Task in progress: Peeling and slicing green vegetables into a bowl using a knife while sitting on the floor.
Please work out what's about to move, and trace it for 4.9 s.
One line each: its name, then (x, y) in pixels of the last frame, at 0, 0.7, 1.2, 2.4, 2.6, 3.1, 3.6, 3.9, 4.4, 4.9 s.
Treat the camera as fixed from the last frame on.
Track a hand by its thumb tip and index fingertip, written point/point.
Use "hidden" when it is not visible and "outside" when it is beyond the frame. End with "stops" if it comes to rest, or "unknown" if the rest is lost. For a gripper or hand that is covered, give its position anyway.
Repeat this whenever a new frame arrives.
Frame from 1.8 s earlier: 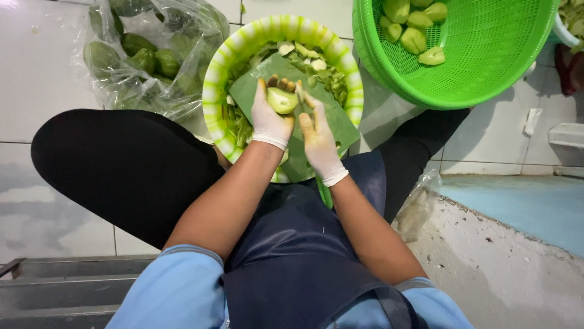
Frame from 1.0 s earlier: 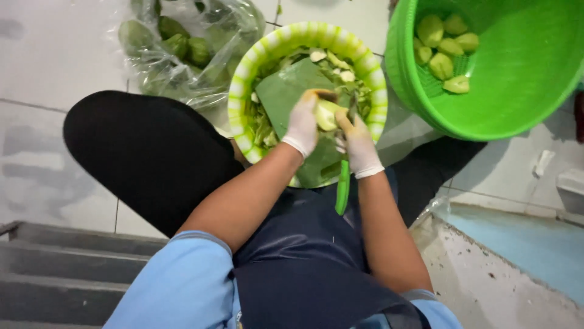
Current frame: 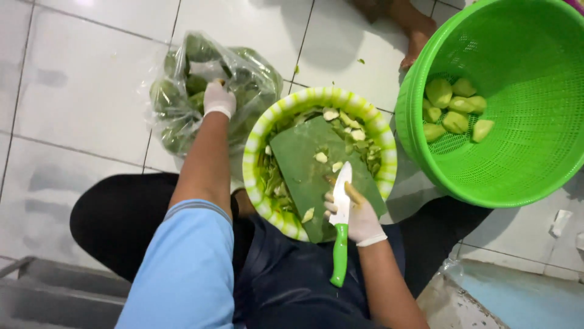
green-handled knife: (341, 224) (335, 225) (337, 226) (346, 230) (351, 227) (353, 222) (325, 197) (373, 165) (377, 166) (361, 199)
green ridged chayote: hidden hidden hidden (220, 97) (238, 101) (261, 147) (268, 144) (271, 141) (303, 153) (323, 178)
left hand: (228, 94)/(224, 84) (241, 90)/(224, 92) (245, 91)/(221, 88) (232, 97)/(213, 89) (243, 98)/(223, 95) (253, 152)/(245, 133) (269, 144)/(253, 132) (270, 141)/(255, 130) (303, 160)/(291, 139) (314, 192)/(327, 168)
right hand: (348, 184)/(329, 178) (334, 193)/(319, 190) (337, 194)/(323, 191) (347, 205)/(337, 197) (351, 213)/(350, 202) (341, 219)/(345, 216) (313, 193)/(315, 185) (365, 159)/(368, 153) (376, 162)/(380, 158) (362, 200)/(364, 193)

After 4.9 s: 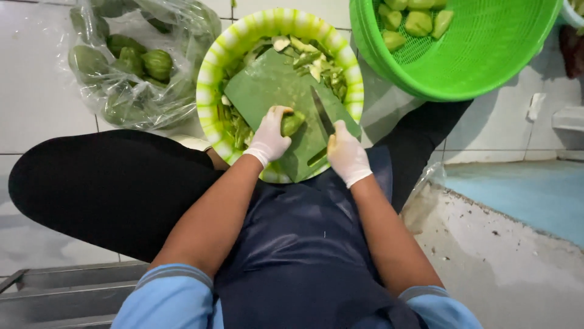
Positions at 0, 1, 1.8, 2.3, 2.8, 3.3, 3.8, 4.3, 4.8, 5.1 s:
green-handled knife: (332, 135) (320, 132) (327, 126) (331, 135) (317, 140) (311, 133) (287, 141) (292, 137) (300, 130) (301, 123)
green ridged chayote: (290, 123) (291, 117) (287, 115) (295, 113) (298, 127) (287, 122) (277, 102) (280, 98) (287, 105) (288, 113)
left hand: (285, 140)/(291, 112) (293, 131)/(285, 109) (291, 130)/(281, 104) (302, 130)/(295, 96) (293, 130)/(290, 112) (278, 102)/(275, 103) (261, 83)/(275, 85) (265, 79)/(276, 81) (276, 83)/(281, 93) (292, 94)/(296, 98)
right hand: (334, 137)/(334, 129) (325, 144)/(323, 123) (331, 126)/(331, 123) (329, 135)/(327, 135) (315, 123)/(307, 119) (315, 120)/(304, 114) (284, 148)/(281, 117) (287, 142)/(285, 113) (292, 135)/(294, 109) (299, 126)/(299, 105)

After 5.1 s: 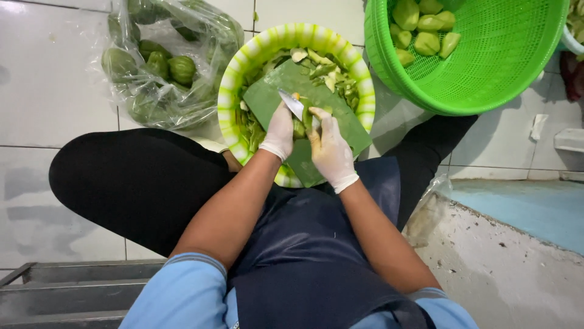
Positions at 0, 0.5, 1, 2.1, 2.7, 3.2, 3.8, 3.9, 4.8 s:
green-handled knife: (313, 126) (324, 127) (313, 131) (305, 140) (305, 134) (309, 127) (336, 136) (329, 125) (319, 126)
green ridged chayote: (300, 117) (297, 118) (296, 116) (286, 108) (290, 109) (297, 112) (301, 117) (298, 118) (300, 123)
left hand: (304, 99)/(308, 103) (287, 93)/(297, 97) (283, 97)/(291, 100) (267, 89)/(287, 95) (274, 93)/(288, 96) (284, 90)/(293, 98) (288, 91)/(304, 99) (288, 93)/(303, 102) (298, 98)/(304, 105)
right hand: (311, 128)/(312, 109) (320, 123)/(322, 104) (309, 135)/(310, 111) (302, 146)/(300, 120) (301, 138)/(303, 117) (304, 129)/(309, 112) (333, 117)/(328, 115) (325, 123)/(326, 104) (315, 130)/(319, 116)

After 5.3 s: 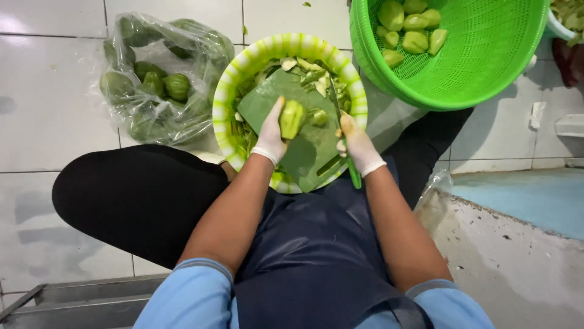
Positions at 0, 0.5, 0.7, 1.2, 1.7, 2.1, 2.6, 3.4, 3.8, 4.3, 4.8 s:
green-handled knife: (344, 133) (294, 144) (294, 143) (301, 137) (306, 130) (329, 139) (310, 128) (298, 141) (291, 143) (296, 132) (298, 117)
green ridged chayote: (292, 120) (279, 112) (279, 112) (286, 115) (292, 118) (296, 122) (290, 121) (282, 113) (281, 110) (286, 113) (289, 123)
left hand: (279, 98)/(290, 105) (260, 101)/(273, 100) (263, 100)/(274, 101) (270, 100)/(279, 102) (278, 103)/(285, 107) (285, 98)/(288, 106) (276, 97)/(279, 109) (262, 99)/(280, 104) (263, 94)/(283, 103) (271, 101)/(282, 104) (284, 99)/(287, 106)
right hand: (345, 114)/(336, 116) (290, 150)/(288, 127) (290, 149)/(287, 127) (296, 143)/(296, 120) (302, 133)/(307, 118) (325, 123)/(318, 129) (308, 134)/(308, 114) (297, 147)/(294, 123) (288, 148)/(284, 125) (291, 140)/(290, 117) (297, 119)/(303, 107)

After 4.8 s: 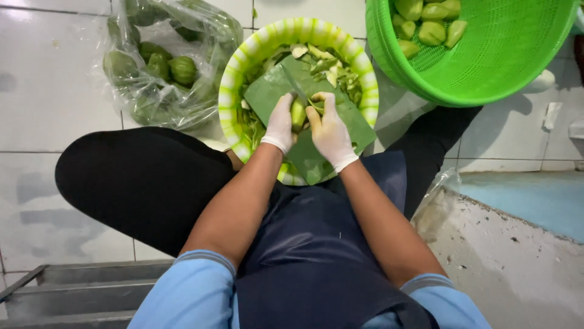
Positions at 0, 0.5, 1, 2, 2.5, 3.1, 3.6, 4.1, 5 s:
green-handled knife: (308, 108) (336, 122) (318, 123) (301, 132) (306, 130) (310, 124) (338, 128) (305, 137) (312, 127)
green ridged chayote: (297, 114) (304, 112) (298, 112) (287, 103) (293, 108) (300, 116) (304, 118) (292, 106) (299, 116)
left hand: (293, 89)/(296, 96) (300, 88)/(302, 95) (295, 92)/(298, 96) (273, 81)/(286, 92) (282, 86)/(292, 93) (292, 91)/(300, 99) (301, 89)/(309, 105) (278, 84)/(291, 94) (292, 94)/(298, 102)
right hand: (307, 110)/(313, 97) (339, 93)/(328, 115) (310, 125)/(312, 103) (300, 141)/(296, 115) (302, 136)/(301, 112) (307, 127)/(311, 111) (342, 102)/(332, 119) (302, 145)/(302, 121) (306, 131)/(312, 114)

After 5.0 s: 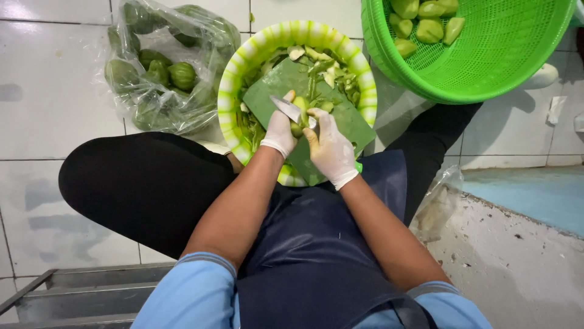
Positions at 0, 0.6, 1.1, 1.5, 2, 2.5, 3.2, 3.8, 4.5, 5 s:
green-handled knife: (310, 125) (335, 133) (318, 127) (319, 125) (319, 117) (330, 128) (309, 135) (314, 123) (307, 141) (303, 139)
green ridged chayote: (298, 115) (310, 118) (301, 114) (304, 117) (304, 124) (295, 111) (293, 111) (299, 121) (291, 109) (291, 107)
left hand: (291, 93)/(297, 101) (307, 91)/(315, 106) (291, 89)/(303, 101) (295, 91)/(304, 103) (316, 98)/(319, 115) (286, 89)/(295, 99) (278, 89)/(288, 95) (292, 93)/(299, 100) (279, 85)/(299, 99) (279, 87)/(296, 96)
right hand: (305, 130)/(310, 112) (333, 112)/(327, 112) (313, 134)/(314, 108) (313, 131)/(318, 107) (313, 119)/(321, 109) (325, 129)/(324, 109) (304, 141)/(305, 117) (310, 127)/(315, 111) (303, 148)/(303, 124) (301, 147)/(299, 121)

